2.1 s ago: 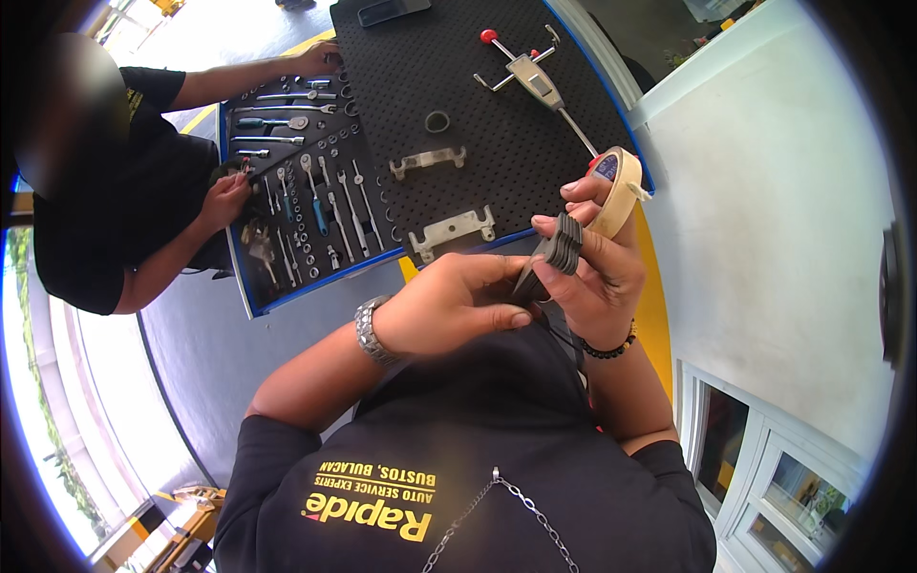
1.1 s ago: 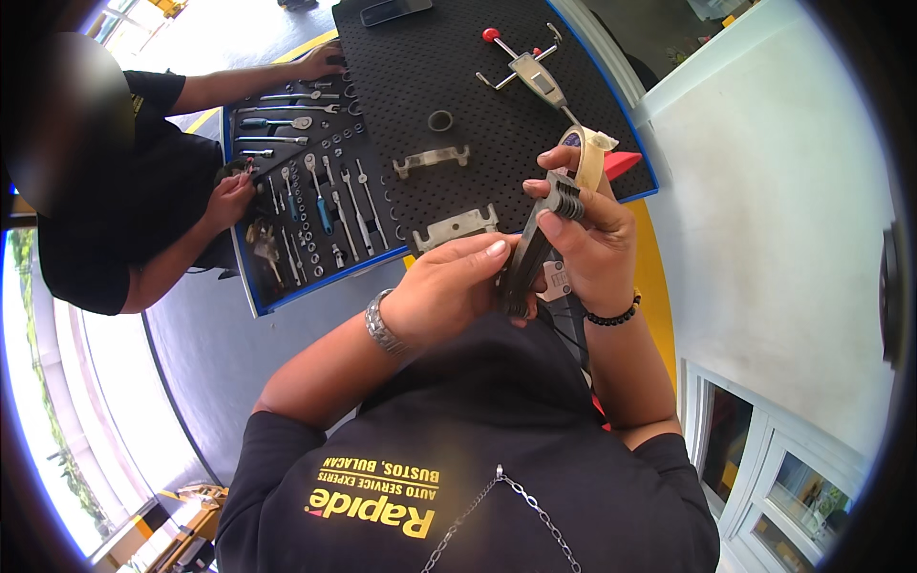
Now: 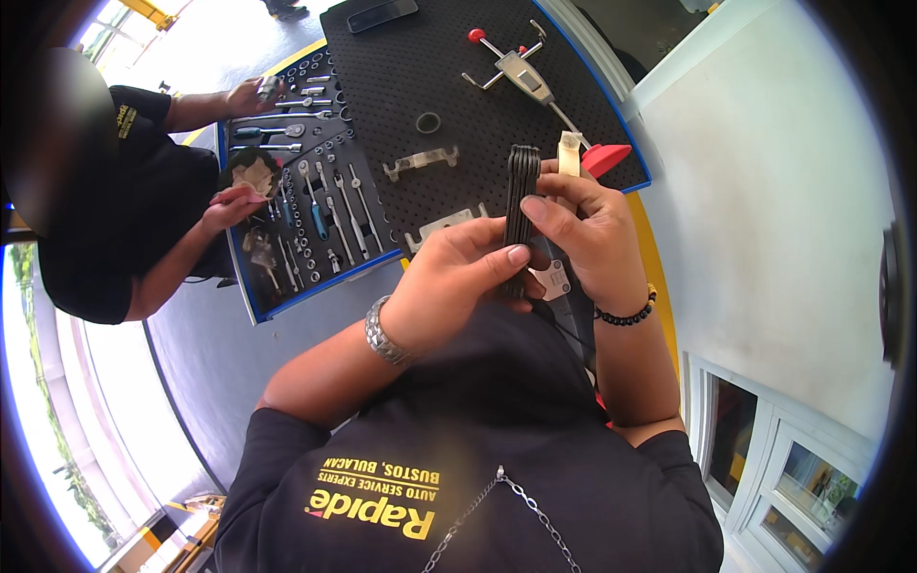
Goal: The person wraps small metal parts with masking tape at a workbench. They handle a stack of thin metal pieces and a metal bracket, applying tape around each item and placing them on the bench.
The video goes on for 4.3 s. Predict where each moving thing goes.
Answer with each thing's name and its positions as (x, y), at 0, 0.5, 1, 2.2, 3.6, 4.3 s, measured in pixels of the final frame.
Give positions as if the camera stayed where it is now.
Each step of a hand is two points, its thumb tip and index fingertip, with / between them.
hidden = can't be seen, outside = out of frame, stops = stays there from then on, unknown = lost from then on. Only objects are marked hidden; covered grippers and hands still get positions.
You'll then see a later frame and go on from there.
stack of thin dark metal plates: (520, 215) (516, 213) (491, 188) (529, 221) (526, 246) (520, 258)
roll of masking tape: (569, 158) (561, 160) (567, 153) (538, 159) (583, 169) (557, 184)
left hand: (521, 250)/(535, 239) (510, 253)/(530, 232) (496, 241)/(514, 212) (506, 297)/(507, 258) (501, 292)/(518, 259) (507, 305)/(520, 278)
right hand: (520, 205)/(523, 195) (521, 216)/(521, 209) (559, 207)/(555, 161) (524, 215)/(520, 196) (519, 253)/(547, 183) (503, 278)/(527, 203)

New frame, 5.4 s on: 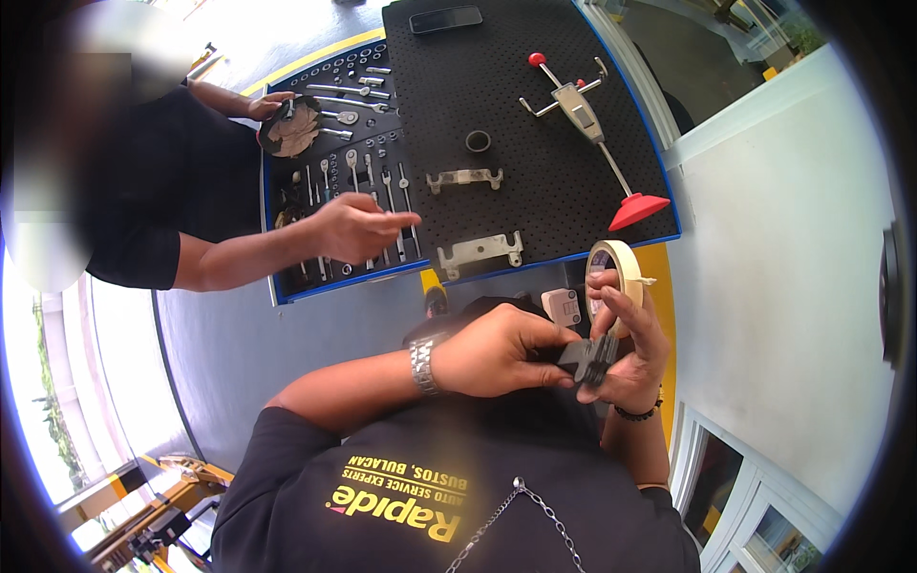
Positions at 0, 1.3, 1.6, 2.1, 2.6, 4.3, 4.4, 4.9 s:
stack of thin dark metal plates: (587, 358) (518, 346) (482, 358) (484, 354) (508, 363) (520, 339) (502, 330) (508, 323)
roll of masking tape: (615, 282) (572, 291) (541, 298) (539, 296) (562, 320) (612, 310) (613, 301) (565, 328)
left hand: (563, 384)/(582, 350) (501, 402)/(522, 298) (463, 416)/(512, 273) (476, 422)/(500, 257) (494, 442)/(515, 269) (530, 412)/(543, 272) (510, 395)/(527, 273) (505, 389)/(529, 289)
right hand: (571, 385)/(597, 296) (501, 374)/(506, 334) (490, 367)/(476, 343) (489, 372)/(475, 349) (506, 388)/(495, 367) (564, 355)/(549, 358) (577, 353)/(588, 339) (571, 346)/(579, 317)

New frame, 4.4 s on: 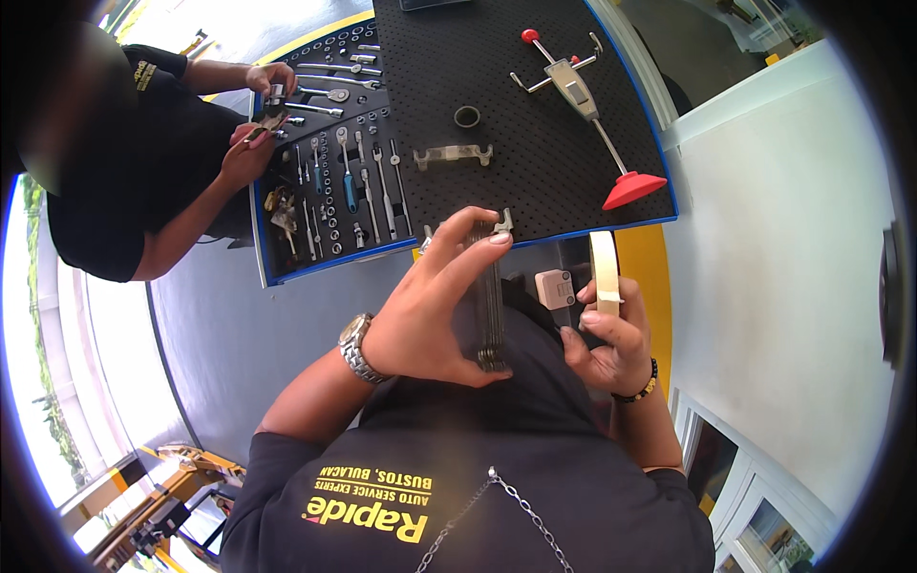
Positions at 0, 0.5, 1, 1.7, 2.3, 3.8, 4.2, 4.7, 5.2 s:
stack of thin dark metal plates: (489, 301) (495, 294) (495, 293) (509, 298) (524, 328) (525, 338) (520, 314) (531, 238) (524, 241)
roll of masking tape: (605, 275) (555, 301) (536, 295) (591, 348) (595, 366) (586, 374) (573, 333) (573, 228) (561, 224)
left hand: (497, 370)/(514, 241) (492, 364)/(517, 258) (487, 361)/(521, 259) (500, 374)/(533, 262) (496, 388)/(533, 334) (496, 399)/(556, 345) (495, 392)/(546, 314) (535, 297)/(546, 240) (525, 289)/(532, 243)
right hand: (568, 328)/(578, 312) (561, 321)/(569, 289) (548, 310)/(542, 285) (583, 310)/(572, 294) (561, 343)/(554, 328) (555, 350)/(549, 335) (615, 295)/(580, 282) (563, 270)/(555, 268) (554, 236)/(528, 246)

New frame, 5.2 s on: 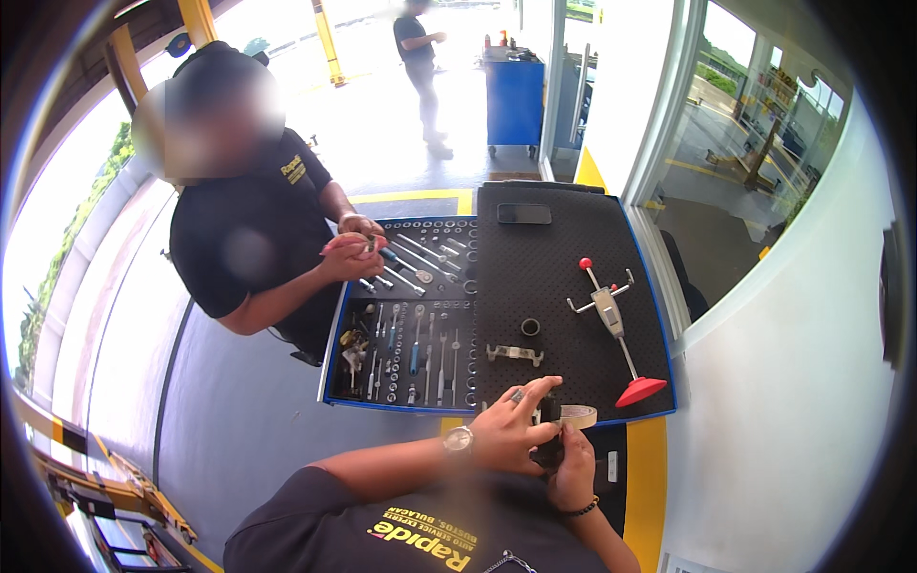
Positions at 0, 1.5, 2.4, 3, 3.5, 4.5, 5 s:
stack of thin dark metal plates: (547, 427) (548, 450) (521, 454) (501, 457) (493, 455) (502, 421) (499, 409)
roll of masking tape: (577, 417) (589, 431) (579, 437) (557, 438) (524, 432) (538, 416) (528, 399)
left hand: (541, 462)/(553, 428) (549, 485)/(562, 443) (531, 503)/(532, 455) (523, 511)/(510, 466) (514, 518)/(501, 457) (515, 477)/(505, 414) (519, 444)/(504, 402)
right hand: (571, 425)/(549, 431) (584, 436)/(562, 415) (535, 452)/(560, 408) (512, 452)/(537, 410) (511, 441)/(485, 424) (485, 473)/(532, 412) (487, 443)/(524, 395)

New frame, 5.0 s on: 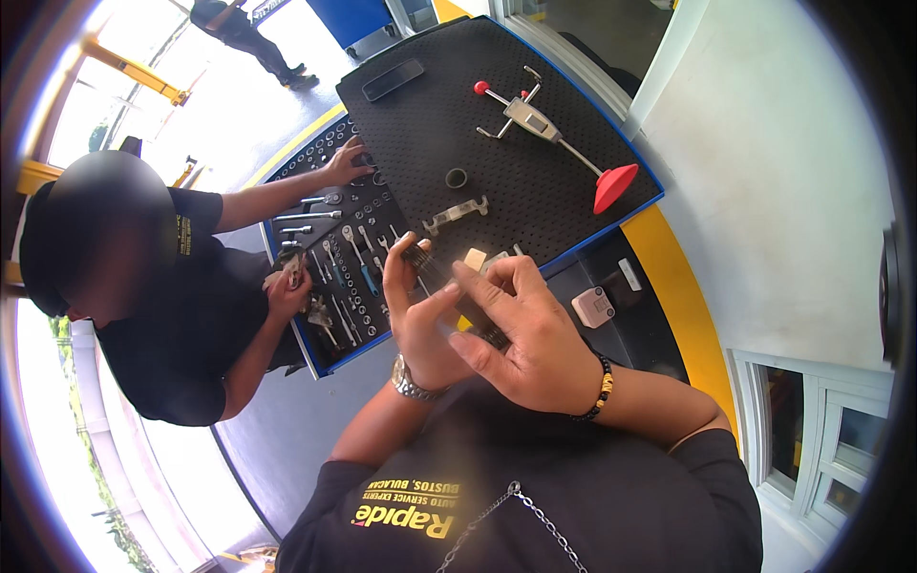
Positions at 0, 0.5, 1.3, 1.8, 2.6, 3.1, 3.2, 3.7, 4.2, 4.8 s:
stack of thin dark metal plates: (453, 292) (461, 281) (477, 261) (486, 252) (582, 236) (599, 227) (599, 225) (598, 210) (568, 230) (551, 246)
roll of masking tape: (476, 264) (494, 259) (494, 234) (495, 223) (559, 258) (567, 282) (563, 283) (557, 282) (543, 293) (534, 307)
left hand: (505, 314)/(453, 281) (510, 304)/(466, 272) (522, 281)/(476, 248) (534, 287)/(501, 245) (550, 272)/(574, 198) (573, 274)/(597, 223) (571, 276)/(596, 225) (562, 272)/(587, 228) (549, 271)/(563, 240) (553, 261)/(556, 257)
right hand: (458, 341)/(468, 262) (465, 318)/(467, 262) (487, 290)/(480, 246) (497, 276)/(486, 234) (605, 265)/(583, 223) (622, 257)/(598, 213) (623, 256)/(599, 211) (612, 235)/(591, 196) (586, 251)/(562, 209) (570, 264)/(544, 225)

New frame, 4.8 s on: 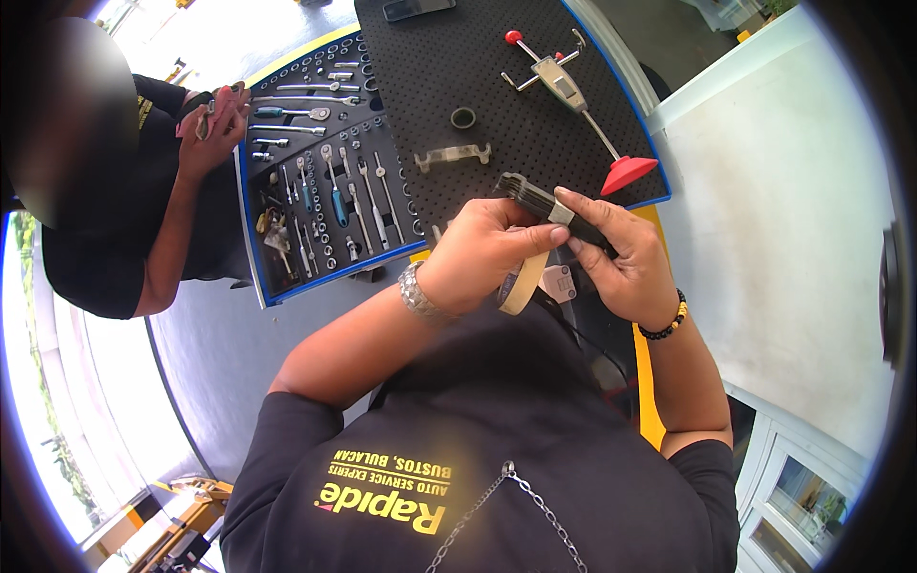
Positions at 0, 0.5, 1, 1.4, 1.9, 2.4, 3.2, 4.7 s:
stack of thin dark metal plates: (559, 215) (550, 220) (537, 224) (527, 229) (529, 250) (533, 242) (549, 256) (563, 282)
roll of masking tape: (523, 276) (515, 280) (513, 286) (511, 298) (504, 313) (511, 313) (497, 316) (533, 343)
left hand: (558, 231)/(557, 228) (544, 241)/(544, 237) (511, 193)/(539, 221) (518, 220)/(536, 235) (511, 241)/(529, 253) (522, 267)/(535, 240) (536, 286)/(543, 268) (527, 311)/(536, 253)
right hand: (575, 240)/(560, 191) (570, 249)/(553, 196) (565, 248)/(542, 196) (568, 256)/(541, 213) (551, 278)/(553, 237) (550, 273)/(555, 244) (556, 270)/(547, 291) (571, 332)/(572, 283)

